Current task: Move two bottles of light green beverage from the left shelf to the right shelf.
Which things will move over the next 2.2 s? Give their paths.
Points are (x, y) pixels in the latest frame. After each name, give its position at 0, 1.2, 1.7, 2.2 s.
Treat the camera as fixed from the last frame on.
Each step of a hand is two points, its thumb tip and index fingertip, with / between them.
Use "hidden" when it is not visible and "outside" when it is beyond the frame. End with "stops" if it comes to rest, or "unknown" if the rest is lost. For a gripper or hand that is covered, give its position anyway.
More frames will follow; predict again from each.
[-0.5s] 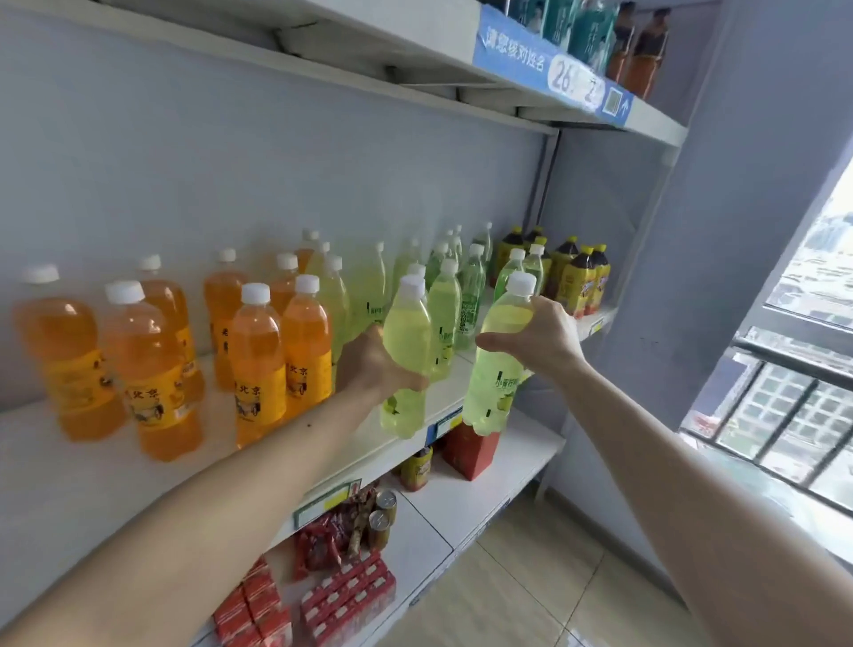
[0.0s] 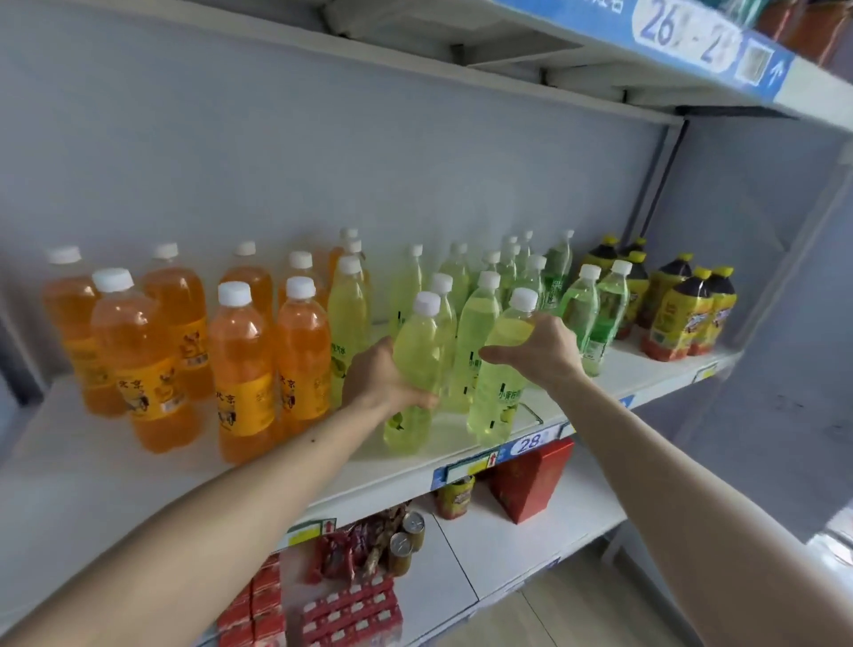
light green beverage bottle: (414, 375) (414, 366) (427, 352) (424, 350)
light green beverage bottle: (503, 368) (493, 359) (491, 349) (487, 346)
left hand: (443, 404)/(408, 361) (438, 431)/(394, 404) (452, 409)/(410, 391) (454, 407)/(408, 388)
right hand: (476, 354)/(517, 336) (479, 405)/(509, 383) (483, 394)/(506, 373) (481, 391)/(502, 367)

